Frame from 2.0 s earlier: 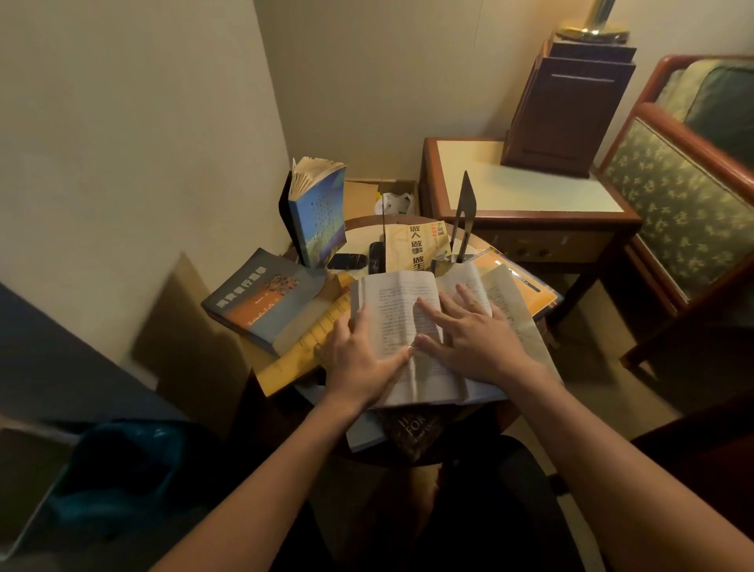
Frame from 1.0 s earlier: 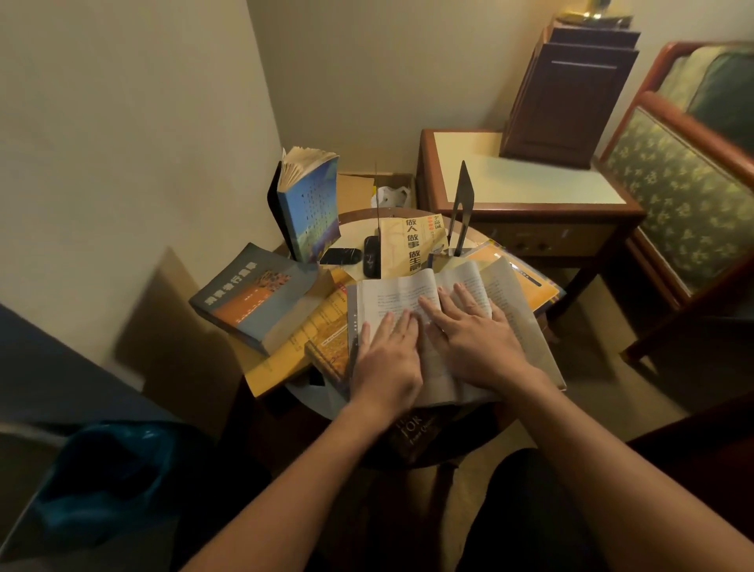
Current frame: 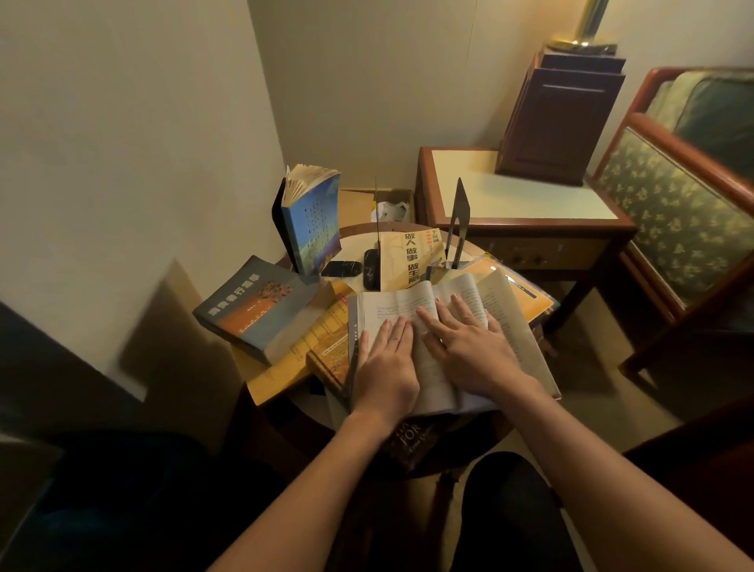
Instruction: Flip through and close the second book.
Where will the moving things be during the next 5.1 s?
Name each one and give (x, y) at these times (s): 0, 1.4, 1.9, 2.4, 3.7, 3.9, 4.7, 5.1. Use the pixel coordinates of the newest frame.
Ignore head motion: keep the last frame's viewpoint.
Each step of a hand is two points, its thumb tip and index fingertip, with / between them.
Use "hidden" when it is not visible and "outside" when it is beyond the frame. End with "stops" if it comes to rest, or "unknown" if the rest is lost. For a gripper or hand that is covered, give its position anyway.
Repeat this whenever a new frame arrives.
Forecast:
left hand: (405, 352)/(406, 315) (388, 336)/(378, 317) (404, 345)/(403, 311) (404, 369)/(402, 332) (407, 330)/(403, 302) (407, 339)/(401, 310) (405, 345)/(398, 315) (378, 330)/(386, 310)
right hand: (424, 331)/(419, 299) (418, 336)/(414, 303) (420, 343)/(415, 309) (421, 342)/(416, 307) (419, 340)/(414, 306) (419, 342)/(421, 305) (443, 314)/(451, 278) (392, 332)/(427, 280)

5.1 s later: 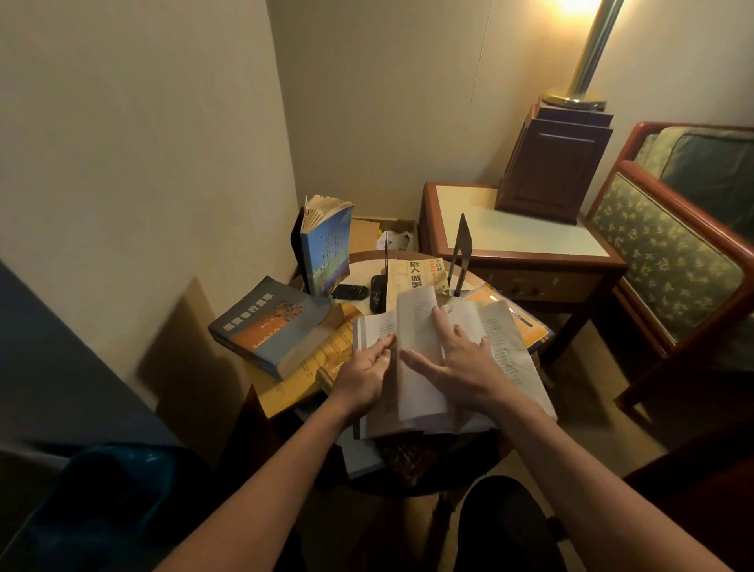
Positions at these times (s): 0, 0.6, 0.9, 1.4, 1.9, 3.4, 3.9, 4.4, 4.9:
left hand: (386, 350)/(393, 332) (411, 359)/(398, 323) (407, 359)/(409, 327) (410, 405)/(409, 366) (401, 356)/(404, 319) (405, 385)/(405, 351) (404, 385)/(402, 352) (390, 358)/(373, 332) (404, 379)/(409, 343)
right hand: (401, 351)/(433, 305) (414, 361)/(418, 327) (420, 364)/(416, 334) (421, 366)/(418, 335) (420, 363)/(418, 334) (455, 365)/(474, 314) (444, 334)/(440, 329) (399, 355)/(408, 326) (416, 370)/(418, 334)

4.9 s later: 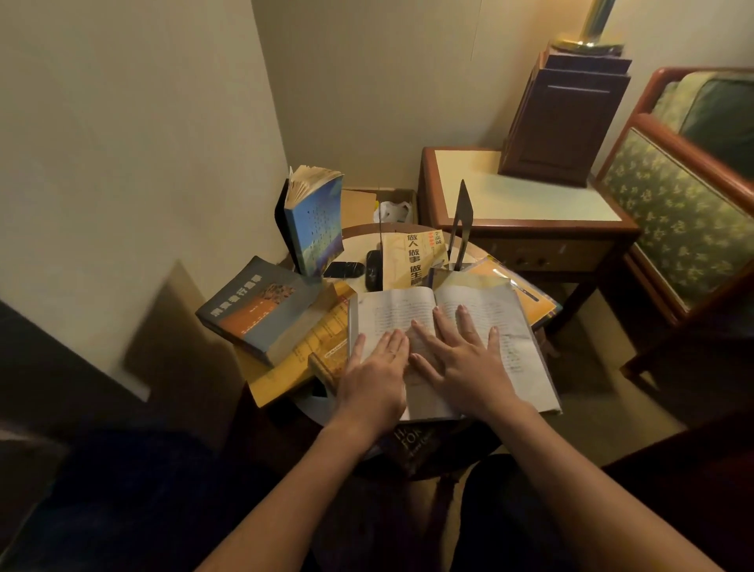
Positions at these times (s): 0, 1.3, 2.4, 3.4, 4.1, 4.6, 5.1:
dark gray paperback book: (445, 351) (446, 351) (445, 352) (445, 352) (445, 350) (442, 322) (435, 341)
left hand: (400, 363)/(405, 324) (405, 346)/(400, 312) (398, 338)/(368, 301) (407, 364)/(393, 323) (401, 363)/(387, 320) (429, 320)/(383, 265) (453, 368)/(449, 342)
right hand: (412, 353)/(415, 314) (415, 350)/(416, 314) (415, 351)/(415, 313) (442, 354)/(447, 318) (489, 355)/(508, 323) (473, 315)/(476, 262) (457, 344)/(490, 289)

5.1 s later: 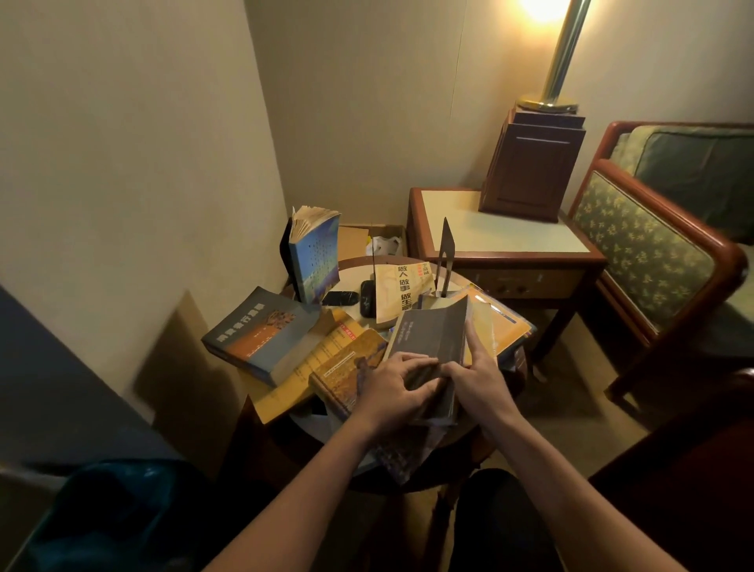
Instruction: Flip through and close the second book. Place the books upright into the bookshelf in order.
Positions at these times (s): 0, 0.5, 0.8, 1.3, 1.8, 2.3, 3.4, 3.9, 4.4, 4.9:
dark gray paperback book: (424, 356) (407, 346) (394, 327) (398, 337) (402, 305) (414, 307) (328, 245) (329, 260) (336, 262) (328, 259)
left hand: (440, 379)/(436, 358) (401, 319)/(392, 290) (384, 293)/(387, 268) (400, 293)/(395, 265) (397, 258)/(387, 236) (387, 253)/(365, 223) (314, 212)/(320, 205) (317, 235)/(327, 224) (325, 252)/(326, 216) (341, 253)/(328, 214)
right hand: (443, 358)/(470, 310) (433, 329)/(432, 291) (426, 308)/(426, 277) (439, 292)/(437, 269) (435, 278)/(428, 259) (437, 288)/(437, 249) (414, 320)/(420, 302) stops

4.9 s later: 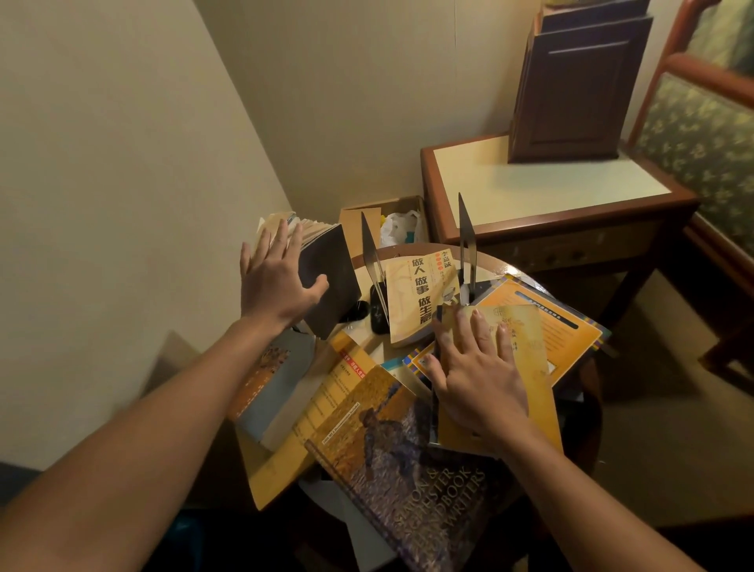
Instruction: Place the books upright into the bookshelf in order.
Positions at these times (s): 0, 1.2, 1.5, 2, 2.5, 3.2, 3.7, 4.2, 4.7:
thin yellow book with dark spine: (504, 375) (504, 375) (495, 374) (502, 370) (377, 363) (345, 402) (428, 379) (495, 388) (344, 316)
left hand: (324, 274)/(301, 224) (391, 401)/(385, 358) (447, 389)/(436, 348) (472, 392)/(464, 359) (317, 340)/(295, 275) (270, 405)/(230, 340) (380, 397)/(421, 353) (488, 446)/(458, 369) (296, 290)/(289, 260)
right hand: (428, 353)/(438, 314) (460, 399)/(474, 351) (483, 408)/(497, 363) (527, 388)/(524, 340) (389, 364)/(396, 289) (316, 376)/(341, 302) (420, 341)/(415, 300) (495, 377)/(472, 325) (344, 279)/(325, 228)

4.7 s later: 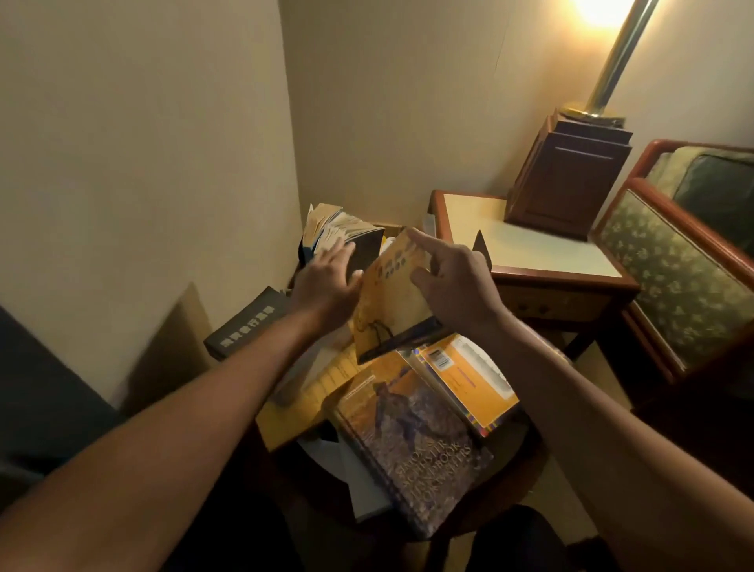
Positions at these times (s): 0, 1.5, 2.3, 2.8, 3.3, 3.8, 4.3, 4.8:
thin yellow book with dark spine: (395, 295) (355, 266) (345, 265) stops
cream book with large black Chinese title: (432, 301) (432, 301) (430, 310) (429, 311) (433, 310) (432, 304) (434, 274) (433, 276)
left hand: (364, 264)/(352, 242) (352, 234)/(340, 221) (332, 229)/(337, 202) (337, 229)/(340, 202) stops
right hand: (419, 262)/(413, 221) (404, 207)/(381, 212) (414, 284)/(425, 280) (403, 290)/(424, 282) (404, 297)/(412, 278) (411, 280)/(412, 260) (415, 237)/(412, 234) (424, 244)/(419, 233)

